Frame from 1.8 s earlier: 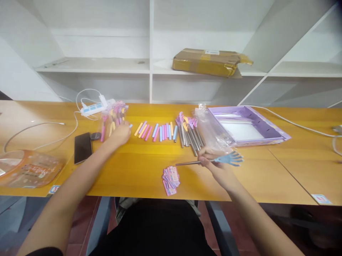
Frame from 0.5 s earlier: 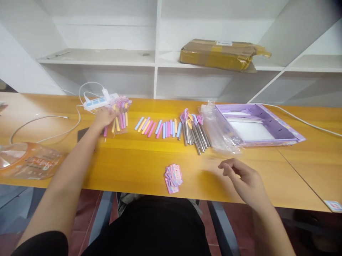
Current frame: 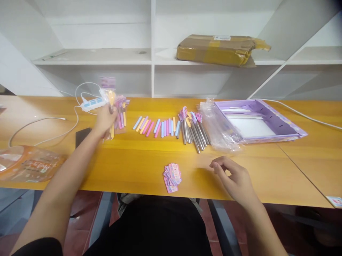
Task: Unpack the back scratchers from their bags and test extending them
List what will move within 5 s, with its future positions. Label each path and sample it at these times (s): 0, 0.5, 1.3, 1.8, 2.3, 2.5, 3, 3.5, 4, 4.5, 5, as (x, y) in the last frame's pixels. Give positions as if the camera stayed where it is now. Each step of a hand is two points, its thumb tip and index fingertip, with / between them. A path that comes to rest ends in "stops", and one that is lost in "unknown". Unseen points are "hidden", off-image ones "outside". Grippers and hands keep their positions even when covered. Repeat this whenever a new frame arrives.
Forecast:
yellow-claw metal back scratcher: (112, 114) (144, 175) (141, 184) (139, 177) (139, 173) (135, 172) (137, 173) (144, 165) (144, 165) (144, 162) (188, 199)
yellow handle grip: (112, 131) (115, 183) (119, 186) (121, 174) (120, 172) (117, 172) (117, 172) (134, 171) (134, 169) (135, 168) (163, 199)
clear plastic sleeve: (111, 109) (142, 176) (134, 186) (133, 178) (133, 176) (130, 174) (136, 173) (164, 157) (251, 89) (218, 124) (219, 126)
pink and purple label card: (108, 82) (173, 169) (173, 180) (175, 179) (174, 178) (189, 175) (174, 177) (177, 172) stops
left hand: (116, 115)/(117, 111) (152, 176)/(157, 169) (169, 184)/(169, 181) (168, 184)/(167, 185) (167, 181)/(166, 181) (162, 176)/(163, 177) (159, 190)/(154, 170) (141, 172)/(141, 171) (139, 170)/(139, 171) (137, 167)/(136, 173) (165, 203)/(159, 202)
right hand: (214, 163)/(215, 170) (173, 178)/(174, 181) (177, 178)/(176, 172) (181, 174)/(177, 174) (179, 178)/(178, 175) (190, 169)/(189, 171) (173, 171)/(169, 171) (194, 141)/(187, 146) (260, 62)/(253, 73) (204, 105)/(211, 103) (169, 192)/(181, 207)

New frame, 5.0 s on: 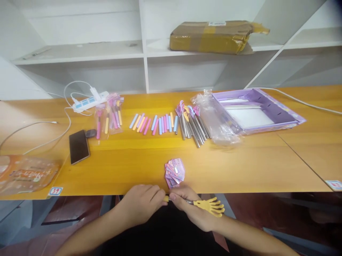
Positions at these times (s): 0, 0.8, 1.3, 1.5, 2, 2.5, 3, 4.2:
yellow-claw metal back scratcher: (191, 203) (197, 140) (199, 120) (197, 125) (195, 122) stops
yellow handle grip: (165, 199) (106, 156) (128, 112) (130, 122) stops
pink-claw metal back scratcher: hidden hidden hidden hidden (109, 112) (134, 152) (141, 175) (143, 175)
pink handle grip: hidden hidden hidden hidden hidden hidden (120, 173) (124, 159)
clear plastic sleeve: hidden hidden hidden hidden (109, 111) (141, 148) (135, 175) (134, 168)
pink and purple label card: hidden hidden hidden hidden hidden (167, 135) (173, 167) (173, 172)
left hand: (167, 203)/(161, 202) (108, 164)/(106, 166) (131, 114)/(128, 116) (125, 116)/(123, 118) (116, 113)/(110, 112) (136, 153)/(145, 147) (167, 174)/(167, 170) (168, 177)/(154, 186)

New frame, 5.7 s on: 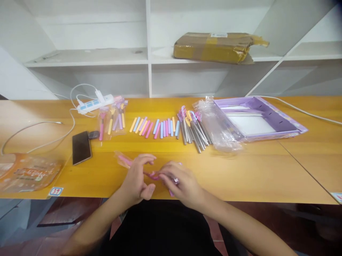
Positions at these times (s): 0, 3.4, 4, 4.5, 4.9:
pink-claw metal back scratcher: (143, 172) (201, 127) stops
pink handle grip: (126, 161) (130, 121) (131, 125) stops
clear plastic sleeve: (134, 166) (218, 122) hidden hidden hidden
left hand: (157, 180)/(155, 160) (134, 116)/(130, 122) (122, 118)/(118, 114) unknown
right hand: (163, 174)/(159, 177) (199, 122)/(205, 125) (200, 124)/(203, 129) (206, 142)/(209, 148) (208, 153)/(211, 160)

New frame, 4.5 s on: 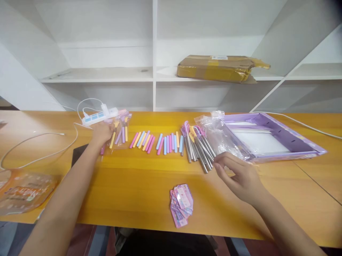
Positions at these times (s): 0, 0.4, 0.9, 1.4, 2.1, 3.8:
pink-claw metal back scratcher: (106, 136) (107, 137) (138, 203) (142, 203) (141, 200) (159, 182)
pink handle grip: (103, 148) (103, 151) (109, 170) (120, 203) (118, 199) (149, 187)
clear plastic sleeve: (106, 137) (107, 138) (141, 201) (132, 203) (131, 201) (222, 129)
pink and purple label card: hidden hidden (174, 193) (176, 193) (179, 195) (183, 196)
right hand: (217, 165)/(221, 172) (220, 178)/(224, 187) (190, 200)/(190, 189) (184, 191)/(179, 190) (187, 193)/(180, 191) (224, 126)/(227, 127)

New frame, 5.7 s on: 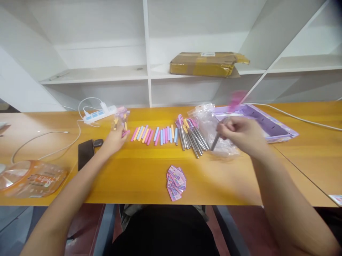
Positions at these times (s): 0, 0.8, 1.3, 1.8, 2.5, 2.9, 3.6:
pink handle grip: (126, 133) (132, 136) stops
yellow-claw metal back scratcher: (116, 124) (116, 126) (116, 126) (124, 140) (149, 185) (146, 179) (144, 179)
yellow handle grip: hidden hidden hidden hidden (130, 181) (130, 173) (131, 172)
clear plastic sleeve: hidden hidden (115, 126) (122, 141) (142, 184) (139, 177) (139, 176)
pink and purple label card: hidden hidden hidden hidden (184, 189) (175, 185) (176, 185)
left hand: (128, 133)/(126, 135) (122, 126)/(116, 124) (121, 125)/(117, 128) unknown

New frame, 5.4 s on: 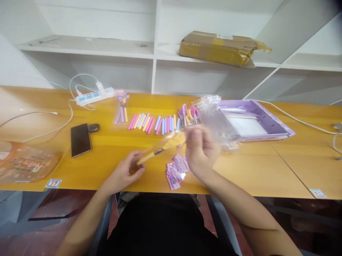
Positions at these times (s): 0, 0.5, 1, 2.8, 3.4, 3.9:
yellow-claw metal back scratcher: (158, 151) (148, 163) (152, 160) hidden (203, 125) (203, 128)
yellow handle grip: (145, 159) (138, 167) (143, 162) (116, 127) (132, 122) hidden
clear plastic sleeve: (171, 144) (280, 78) hidden (219, 116) stops
left hand: (143, 171)/(145, 157) (145, 168)/(136, 174) (145, 163)/(137, 171) (119, 129)/(114, 134) (143, 118)/(142, 115) (123, 112)/(119, 107)
right hand: (189, 132)/(178, 136) (294, 64)/(275, 69) unknown

